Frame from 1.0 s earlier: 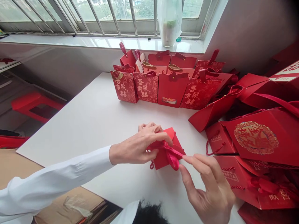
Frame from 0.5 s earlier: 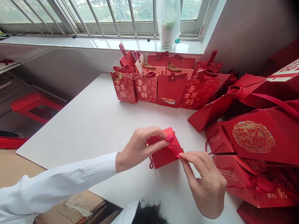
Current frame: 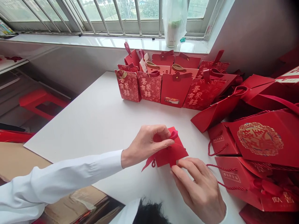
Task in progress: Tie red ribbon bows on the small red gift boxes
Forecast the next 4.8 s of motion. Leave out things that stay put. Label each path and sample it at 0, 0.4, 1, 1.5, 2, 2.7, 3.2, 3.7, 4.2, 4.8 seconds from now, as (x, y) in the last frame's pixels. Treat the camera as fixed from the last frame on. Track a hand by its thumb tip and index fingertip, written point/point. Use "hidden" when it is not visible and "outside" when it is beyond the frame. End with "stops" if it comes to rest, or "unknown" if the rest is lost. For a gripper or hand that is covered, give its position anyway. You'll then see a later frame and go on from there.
red satin ribbon: (170, 141) (171, 141) (170, 146) (165, 146) (165, 148) stops
left hand: (173, 140)/(168, 144) (175, 142)/(169, 144) (175, 142)/(168, 145) (162, 137)/(159, 136) (159, 141)/(154, 146) (165, 133)/(158, 134) (161, 131)/(162, 126) (157, 142)/(165, 121) (163, 144)/(173, 131) (166, 152)/(171, 125)
right hand: (181, 169)/(172, 170) (173, 162)/(179, 153) (177, 156)/(179, 150) (181, 157)/(179, 153) (175, 155)/(171, 157) (171, 158)/(171, 161) (171, 159)/(170, 159) (173, 158)/(168, 162) (172, 161)/(166, 162) (171, 165)/(172, 168)

